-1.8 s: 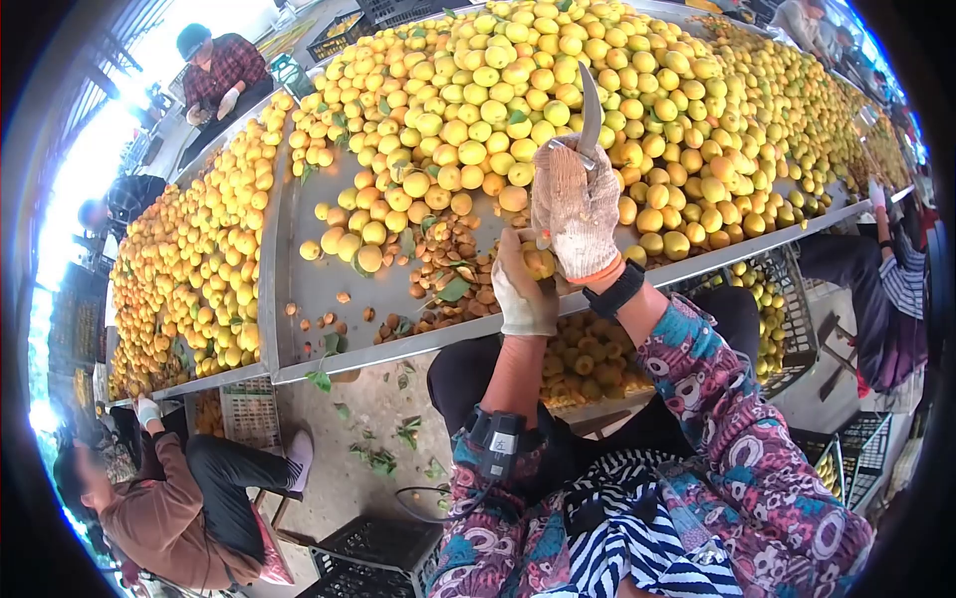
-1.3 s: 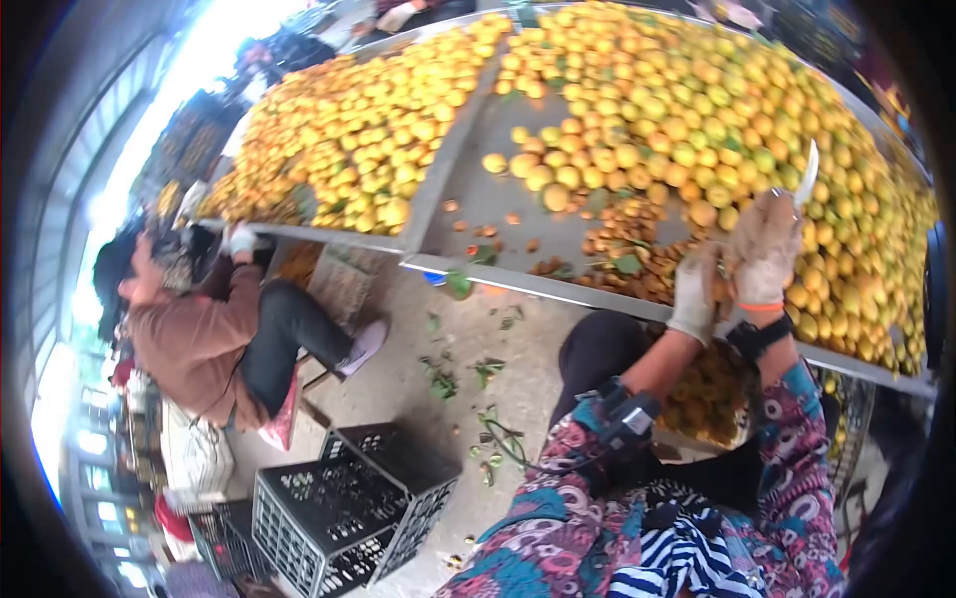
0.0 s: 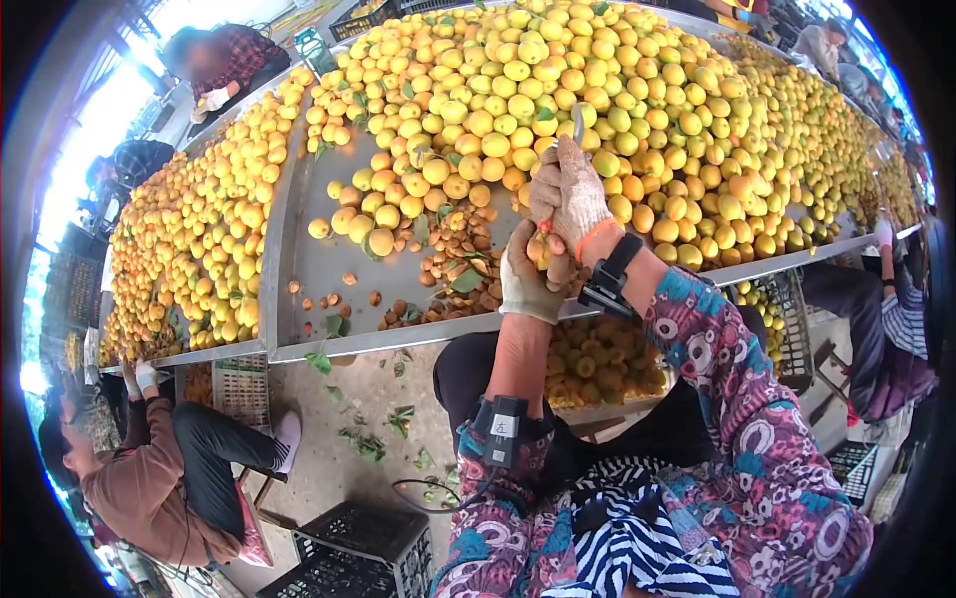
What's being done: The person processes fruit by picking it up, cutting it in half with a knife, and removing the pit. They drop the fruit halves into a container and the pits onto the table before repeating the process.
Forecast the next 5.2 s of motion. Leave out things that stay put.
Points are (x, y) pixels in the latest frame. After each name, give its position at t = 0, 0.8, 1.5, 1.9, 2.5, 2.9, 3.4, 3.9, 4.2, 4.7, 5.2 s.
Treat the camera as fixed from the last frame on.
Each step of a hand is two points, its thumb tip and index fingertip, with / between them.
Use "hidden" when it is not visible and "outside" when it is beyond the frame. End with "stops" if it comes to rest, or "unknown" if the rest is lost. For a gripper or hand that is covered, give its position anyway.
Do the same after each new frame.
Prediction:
curved knife: (575, 138) (525, 266) (672, 209) (680, 219) (676, 234) (675, 298) (686, 330) (706, 350) (708, 350) (713, 359) (702, 353)
yellow-orange apricot: (544, 248) (511, 262) hidden hidden hidden hidden hidden hidden hidden hidden hidden
yellow-orange apricot: (521, 199) (521, 199) (521, 199) (533, 194) (584, 220) (621, 280) (644, 313) (648, 314) (659, 320) (656, 332) (662, 322)
left hand: (524, 226)/(540, 233) (510, 239)/(524, 234) (564, 275)/(574, 261) (520, 198)/(510, 195) (588, 233)/(576, 203) (642, 311)/(620, 254) (667, 346)/(651, 280) (670, 340)/(670, 296) (682, 350)/(684, 290) (668, 358)/(690, 287) (684, 349)/(681, 292)
right hand: (564, 136)/(553, 156) (534, 278)/(538, 254) (664, 220)/(661, 227) (678, 237)/(670, 243) (683, 254)/(668, 260) (681, 331)/(669, 328) (687, 369)/(685, 355) (705, 390)/(709, 367) (706, 392)/(712, 366) (720, 394)/(722, 375) (700, 385)/(697, 354)

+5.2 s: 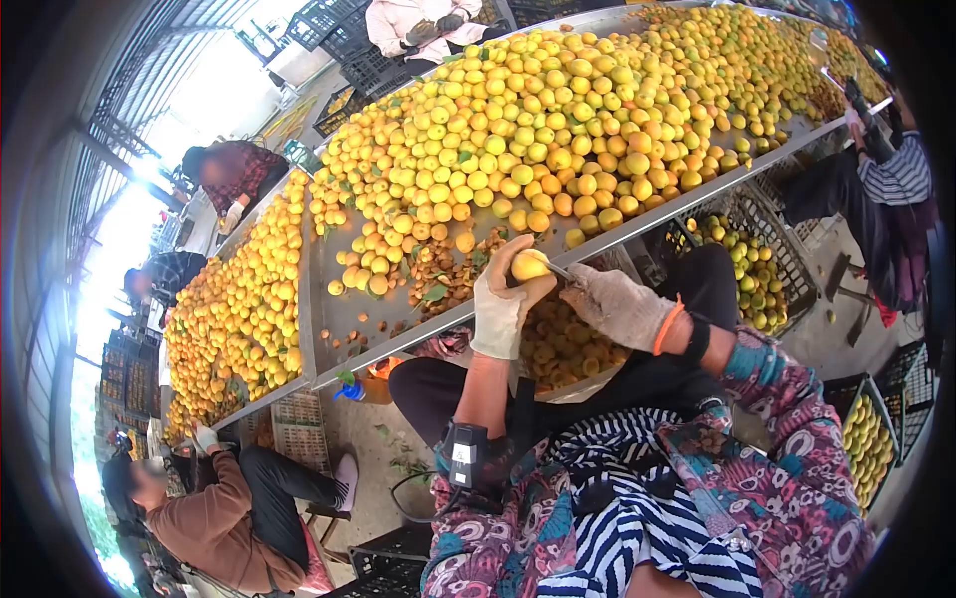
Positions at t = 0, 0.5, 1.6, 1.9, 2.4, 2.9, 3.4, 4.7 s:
curved knife: (562, 274) (551, 274) (526, 214) (574, 216) (524, 234) (554, 210) (707, 142) (610, 152)
yellow-orange apricot: (529, 265) (529, 267) (513, 265) (498, 270) (509, 255) (528, 241) (549, 251) (574, 273)
left hand: (547, 276)/(524, 236) (522, 250)/(527, 253) (501, 267)/(513, 248) (485, 269)/(495, 251) (513, 257)/(511, 242) (534, 242)/(527, 230) (553, 243)/(555, 235) (556, 248)/(574, 260)
right hand: (567, 298)/(564, 278) (554, 291)/(555, 269) (524, 253)/(543, 241) (558, 254)/(566, 261) (530, 261)/(538, 247) (550, 241)/(549, 234) (680, 155)/(676, 163) (591, 160)/(580, 180)

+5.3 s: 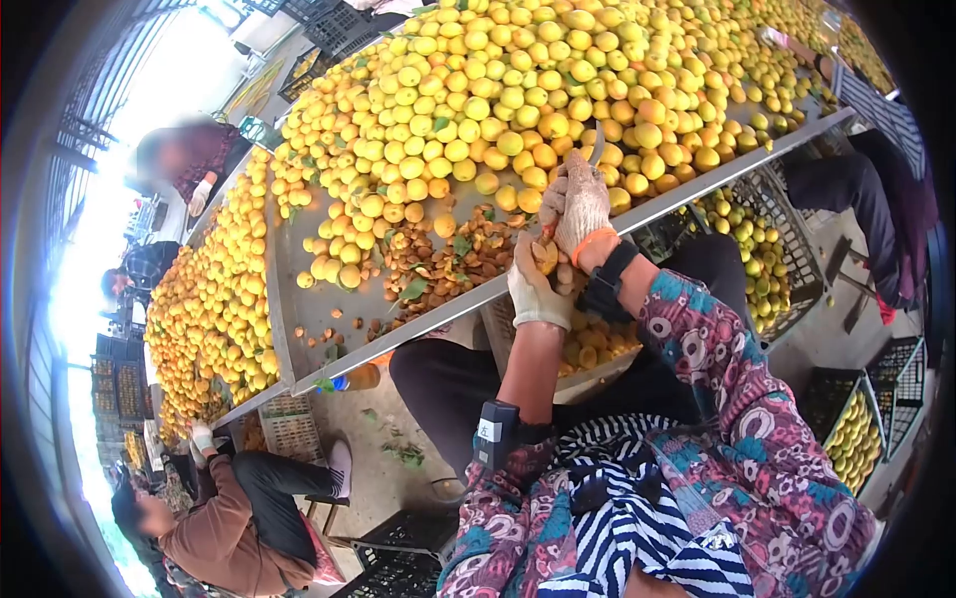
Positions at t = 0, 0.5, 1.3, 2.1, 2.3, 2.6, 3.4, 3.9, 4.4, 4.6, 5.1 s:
curved knife: (596, 152) (534, 112) (578, 161) (531, 252) (531, 255) (535, 262) (544, 237) (547, 232) (515, 245) (509, 255) (504, 249)
yellow apricot: (444, 226) (427, 225) (441, 212) (474, 236) (472, 242) (471, 254) (508, 225) (525, 225) (504, 242) (496, 252) (500, 260)
left hand: (519, 234)/(549, 252) (442, 223)/(427, 215) (451, 224)/(439, 221) (492, 249)/(467, 206) (495, 256)/(470, 210) (501, 268)/(470, 222) (467, 221)/(518, 204) (489, 217)/(537, 206) (483, 231)/(521, 228) (474, 247)/(514, 240) (486, 261)/(513, 243)
right hand: (571, 150)/(565, 170) (510, 121)/(513, 137) (567, 173)/(561, 190) (549, 285)/(540, 252) (551, 294)/(545, 258) (556, 303)/(552, 271) (551, 263)/(544, 223) (551, 256)/(557, 228) (527, 280)/(518, 253) (519, 287)/(506, 257) (514, 297)/(504, 285)

